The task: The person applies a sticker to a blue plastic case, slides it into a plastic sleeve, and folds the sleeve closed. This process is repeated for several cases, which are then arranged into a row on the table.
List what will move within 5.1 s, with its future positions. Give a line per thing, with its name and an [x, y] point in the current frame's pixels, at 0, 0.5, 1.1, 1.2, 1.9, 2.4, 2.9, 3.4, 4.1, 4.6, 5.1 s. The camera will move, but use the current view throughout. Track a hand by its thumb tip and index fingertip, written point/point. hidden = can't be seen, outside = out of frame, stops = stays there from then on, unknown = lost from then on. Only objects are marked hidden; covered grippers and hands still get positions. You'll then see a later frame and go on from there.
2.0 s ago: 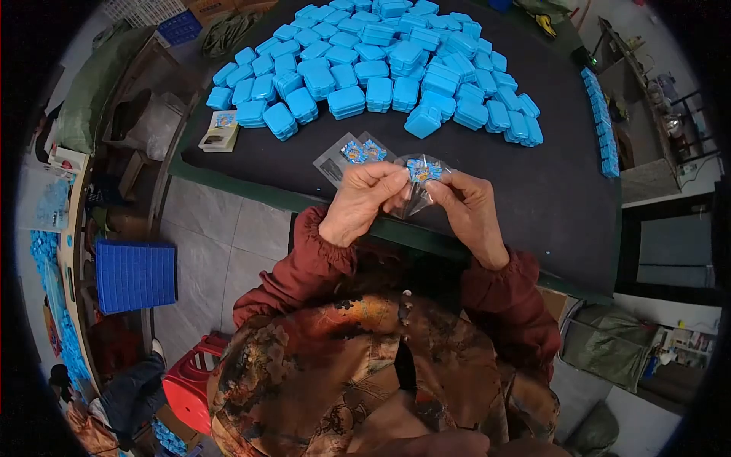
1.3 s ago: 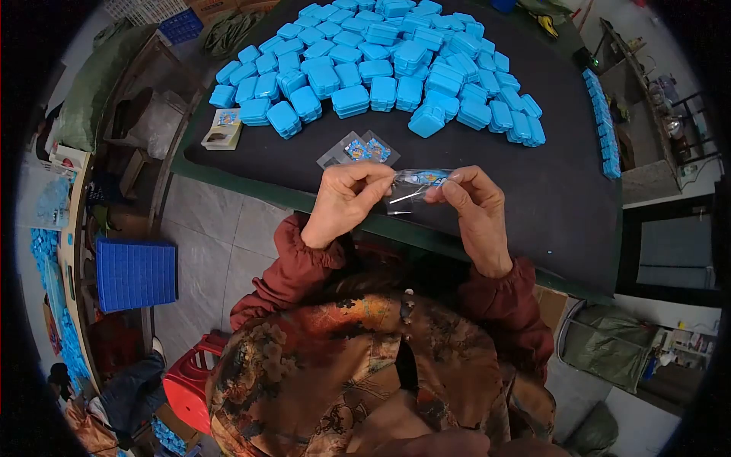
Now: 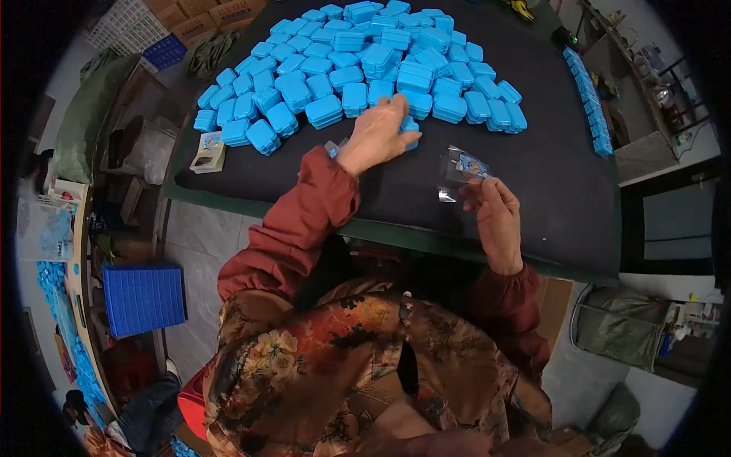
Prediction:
blue plastic case: [408, 130] [406, 166] [402, 168] [406, 171] [411, 187] [418, 200] [426, 198] [428, 175] [435, 185] [419, 209] [414, 208]
clear plastic sleeve with colorful label: [463, 175] [450, 170] [445, 177] [448, 180] [457, 195] [459, 209] [461, 197] [463, 162] [445, 175] [422, 202] [418, 202]
left hand: [409, 135]/[406, 107] [392, 149]/[398, 147] [391, 153]/[394, 162] [394, 155]/[397, 164] [400, 191]/[401, 165] [402, 210]/[406, 177] [411, 192]/[424, 176] [414, 179]/[422, 155] [427, 212]/[413, 156] [418, 242]/[441, 171] [418, 236]/[427, 172]
right hand: [491, 179]/[473, 182] [476, 176]/[461, 172] [460, 192]/[446, 194] [455, 197]/[447, 198] [455, 222]/[456, 218] [451, 235]/[454, 231] [451, 222]/[455, 215] [464, 192]/[498, 157] [439, 197]/[430, 179] [415, 222]/[409, 202] [433, 212]/[414, 197]

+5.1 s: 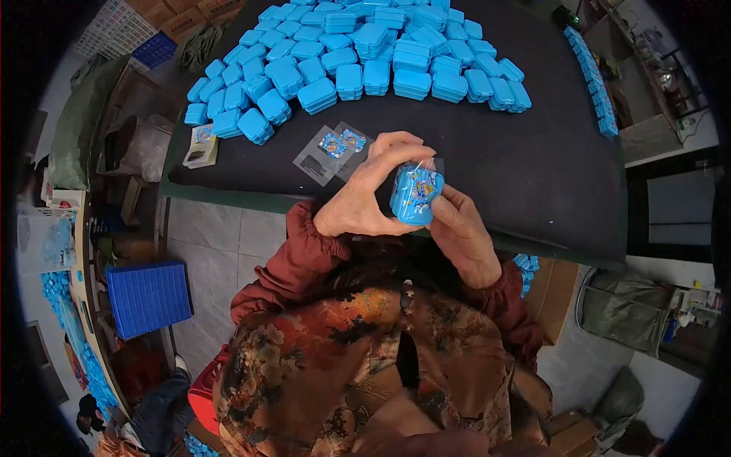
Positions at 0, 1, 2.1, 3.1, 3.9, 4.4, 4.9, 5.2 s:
blue plastic case: [416, 194] [419, 179] [405, 213] [410, 200] [434, 164] [595, 153] [613, 146] [610, 141]
clear plastic sleeve with colorful label: [419, 187] [422, 179] [407, 210] [412, 198] [438, 159] [596, 152] [613, 145] [611, 140]
left hand: [420, 223]/[428, 155] [413, 210]/[403, 146] [403, 223]/[418, 165] [412, 206]/[424, 166] [439, 166]/[425, 140] [476, 207]/[482, 170] [452, 229]/[458, 209] [448, 226]/[455, 207]
right hand: [436, 198]/[415, 182] [419, 199]/[408, 182] [440, 217]/[440, 212] [445, 202]/[445, 206] [423, 195]/[476, 142] [584, 165]/[623, 143] [606, 141]/[630, 152] [603, 137]/[626, 145]

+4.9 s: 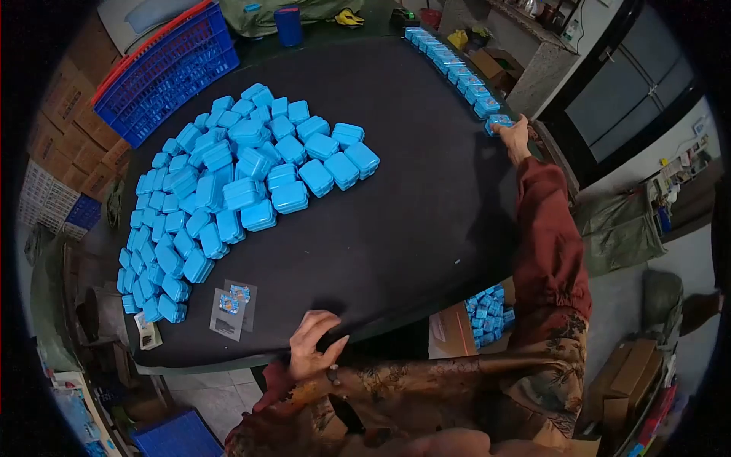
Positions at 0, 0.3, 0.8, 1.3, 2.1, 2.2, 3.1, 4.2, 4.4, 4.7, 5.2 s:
clear plastic sleeve with colorful label: [227, 314] [227, 314] [227, 314] [227, 314] [230, 294] [228, 293] [225, 306] stops
clear plastic sleeve with colorful label: [242, 302] [242, 302] [242, 302] [236, 301] [257, 295] [256, 294] [246, 300] [376, 316] [369, 318] [339, 347] [304, 344]
left hand: [345, 337]/[339, 321] [342, 334]/[337, 318] [355, 348]/[349, 337] [214, 346]/[205, 340] [220, 315]/[217, 321] [217, 315]/[216, 322] [213, 315]/[205, 308] [296, 366]/[301, 353] [302, 367]/[302, 355] [310, 368]/[301, 345] [284, 361]/[289, 368]
right hand: [490, 124]/[522, 114] [486, 120]/[515, 109] [474, 161]/[469, 139] [237, 310]/[222, 276] [250, 283]/[243, 262] [241, 276]/[239, 254] [247, 288]/[252, 281] [381, 315]/[381, 316] [376, 319]/[374, 318] [344, 353]/[336, 335] [309, 355]/[317, 356]

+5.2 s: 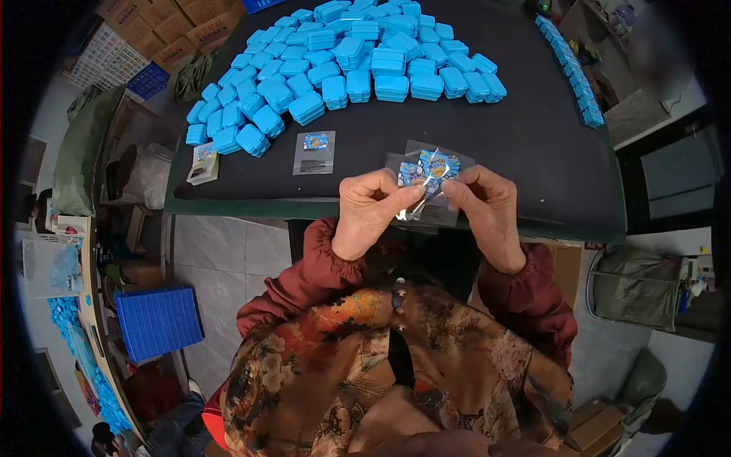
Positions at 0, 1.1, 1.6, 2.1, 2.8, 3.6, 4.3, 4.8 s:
blue plastic case: [306, 107] [306, 107] [306, 107] [306, 107] [306, 107] [339, 128] [357, 165] [363, 173]
clear plastic sleeve with colorful label: [440, 177] [393, 170] [391, 179] [393, 169] [398, 185] [405, 155] [405, 157] [412, 158]
clear plastic sleeve with colorful label: [409, 181] [333, 155] stops
left hand: [409, 189]/[406, 202] [371, 167]/[390, 183] [364, 186]/[369, 192] [369, 158]/[371, 159] [351, 151]/[354, 122] [346, 149]/[333, 115] [362, 184]/[354, 146] [368, 190]/[364, 152]
right hand: [447, 185]/[447, 194] [417, 160]/[420, 167] [411, 169]/[413, 181] [416, 171]/[416, 176] [421, 188]/[423, 194] [438, 154]/[435, 167] [437, 157]/[433, 167] [442, 160]/[437, 170]

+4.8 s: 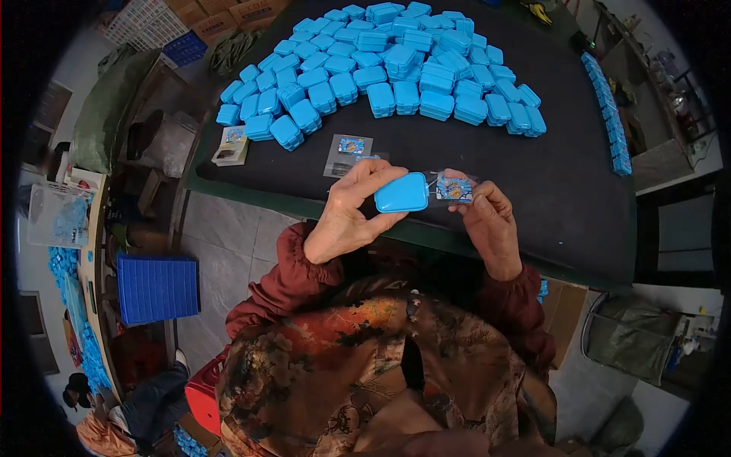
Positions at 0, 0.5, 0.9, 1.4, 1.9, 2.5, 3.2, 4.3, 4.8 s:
blue plastic case: [401, 193] [408, 199] [415, 207] [439, 196] [446, 204] [430, 200] [529, 202] [625, 182] [618, 180]
clear plastic sleeve with colorful label: [451, 187] [452, 200] [451, 207] [474, 184] [452, 196] [432, 199] [525, 198] [625, 182] [618, 180]
left hand: [402, 211]/[406, 174] [408, 220]/[411, 180] [414, 223]/[422, 183] [437, 212]/[445, 174] [431, 229]/[447, 172] [430, 233]/[446, 157] [502, 241]/[523, 152] [415, 195]/[413, 166] [341, 183]/[342, 164]
right hand: [480, 195]/[473, 204] [477, 204]/[469, 213] [471, 210]/[467, 217] [462, 197]/[477, 168] [445, 216]/[437, 197] [428, 232]/[445, 187] [530, 234]/[566, 163] [621, 185]/[640, 191] [405, 193]/[384, 163]

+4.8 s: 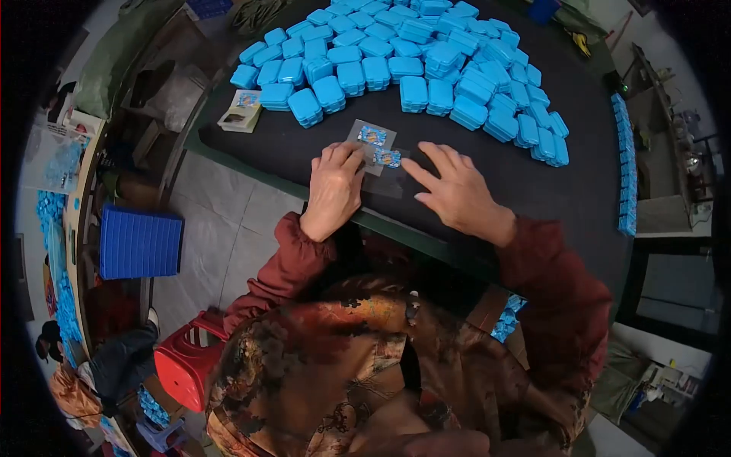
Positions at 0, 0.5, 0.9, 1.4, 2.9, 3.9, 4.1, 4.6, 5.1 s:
blue plastic case: [413, 94] [413, 94] [413, 94] [413, 94] [416, 92] [435, 168] [438, 182] [443, 204] [446, 217]
clear plastic sleeve with colorful label: [386, 169] [411, 190] [403, 185] [424, 192] [485, 181] [482, 178] [484, 184] [486, 201] [492, 214]
left hand: [357, 174]/[363, 154] [365, 172]/[366, 156] [383, 159]/[406, 187] [411, 176]/[404, 196] [429, 110]/[408, 91] [431, 195]/[438, 147] [429, 205]/[445, 162] [434, 224]/[456, 187] [436, 230]/[458, 202]
right hand: [423, 198]/[409, 163] [422, 205]/[416, 191] [433, 200]/[415, 188] [434, 199]/[438, 193] [513, 196]/[501, 201] [522, 189]/[511, 196] [518, 193]/[506, 199] [514, 206]/[503, 211] [513, 233]/[507, 232]

